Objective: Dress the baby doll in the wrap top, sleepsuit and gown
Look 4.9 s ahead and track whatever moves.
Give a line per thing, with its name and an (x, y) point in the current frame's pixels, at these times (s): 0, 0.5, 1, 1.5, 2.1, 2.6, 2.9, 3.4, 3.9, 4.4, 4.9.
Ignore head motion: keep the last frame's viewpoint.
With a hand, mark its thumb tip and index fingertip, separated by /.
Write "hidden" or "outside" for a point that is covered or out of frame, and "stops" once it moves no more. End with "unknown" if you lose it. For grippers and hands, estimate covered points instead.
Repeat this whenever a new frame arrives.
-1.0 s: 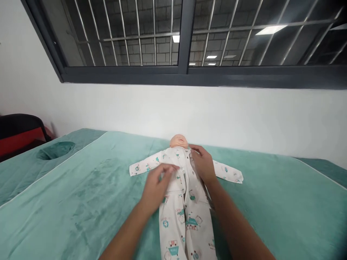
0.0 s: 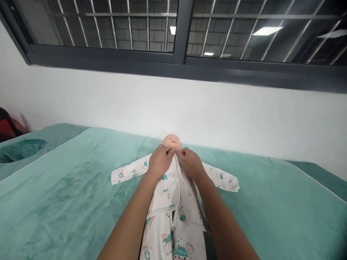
right hand: (177, 152)/(180, 158) (178, 148)/(177, 151) (177, 148)/(174, 150) (176, 149)/(173, 150) (171, 157)/(170, 149) (177, 150)/(178, 148) (176, 153)/(176, 150) (178, 153)/(174, 151) (178, 150)/(175, 151) (179, 153)/(175, 153) (182, 153)/(177, 155)

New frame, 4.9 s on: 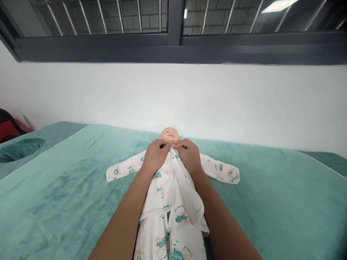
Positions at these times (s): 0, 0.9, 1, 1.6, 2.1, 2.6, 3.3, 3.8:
left hand: (171, 143)/(172, 148) (168, 148)/(172, 146) (168, 148)/(173, 146) (171, 145)/(172, 148) (168, 145)/(172, 144) (167, 145)/(173, 143) (162, 154)/(171, 154) (167, 156)/(168, 160)
right hand: (180, 147)/(174, 149) (177, 150)/(171, 144) (176, 150)/(172, 145) (175, 149)/(174, 145) (174, 146)/(174, 144) (175, 145)/(175, 144) (174, 154)/(180, 164) (174, 158)/(173, 163)

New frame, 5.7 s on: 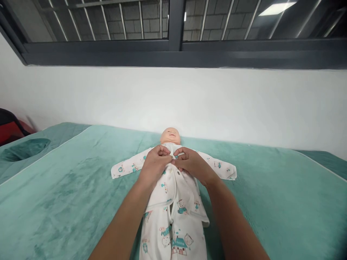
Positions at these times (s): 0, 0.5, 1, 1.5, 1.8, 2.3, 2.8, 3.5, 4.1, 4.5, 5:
left hand: (172, 159)/(170, 153) (172, 158)/(169, 155) (170, 153)/(173, 154) (170, 155)/(175, 154) (168, 155)/(175, 154) (166, 155)/(174, 154) (165, 155)/(172, 154) (171, 175)/(169, 176) (173, 171)/(172, 173) (175, 173)/(170, 174) (175, 172)/(168, 173)
right hand: (174, 161)/(175, 157) (174, 160)/(174, 157) (176, 157)/(174, 158) (175, 160)/(175, 159) (177, 156)/(173, 153) (174, 153)/(170, 153) (177, 149)/(176, 149) (174, 174)/(184, 181) (174, 165)/(180, 176) (175, 164)/(181, 178) (178, 172)/(175, 174)

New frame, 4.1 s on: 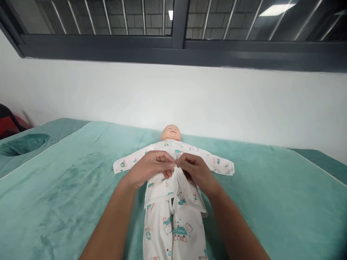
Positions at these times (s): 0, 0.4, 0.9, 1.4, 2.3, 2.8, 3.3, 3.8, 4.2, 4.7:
left hand: (177, 165)/(175, 167) (179, 167)/(173, 168) (178, 166)/(172, 167) (179, 168)/(174, 169) (175, 169)/(176, 164) (176, 164)/(177, 163) (163, 155)/(174, 153) (165, 154)/(177, 147) (165, 154)/(176, 148) (165, 155)/(175, 141)
right hand: (177, 159)/(183, 170) (178, 159)/(183, 172) (181, 166)/(178, 168) (175, 172)/(178, 168) (176, 167)/(178, 168) (177, 165)/(178, 166) (183, 156)/(177, 153) (178, 159)/(171, 147) stops

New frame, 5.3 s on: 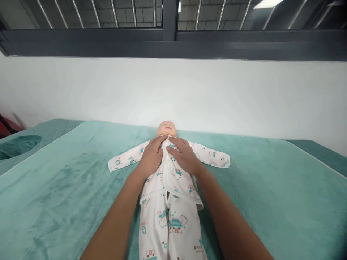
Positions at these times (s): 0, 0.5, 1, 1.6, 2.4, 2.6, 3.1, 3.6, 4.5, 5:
left hand: (160, 149)/(168, 137) (160, 149)/(168, 137) (164, 150)/(166, 151) (169, 155)/(161, 162) (169, 156)/(157, 166) (168, 156)/(156, 166) (166, 148)/(158, 157) (164, 151)/(163, 151) (163, 148)/(163, 147) (165, 158)/(166, 148)
right hand: (169, 148)/(166, 140) (171, 144)/(167, 138) (181, 143)/(180, 152) (172, 155)/(173, 159) (175, 149)/(175, 152) (175, 148)/(175, 152) (176, 149)/(175, 152) (176, 149)/(175, 152) (170, 153)/(172, 154) (172, 151)/(172, 149)

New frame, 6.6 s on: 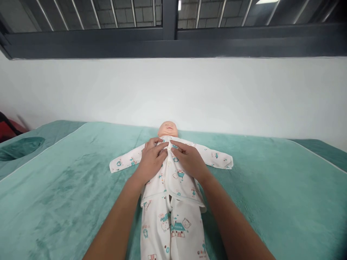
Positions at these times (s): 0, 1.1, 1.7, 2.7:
right hand: (175, 150)/(169, 142) (174, 150)/(166, 148) (174, 149)/(166, 150) (174, 158)/(165, 157)

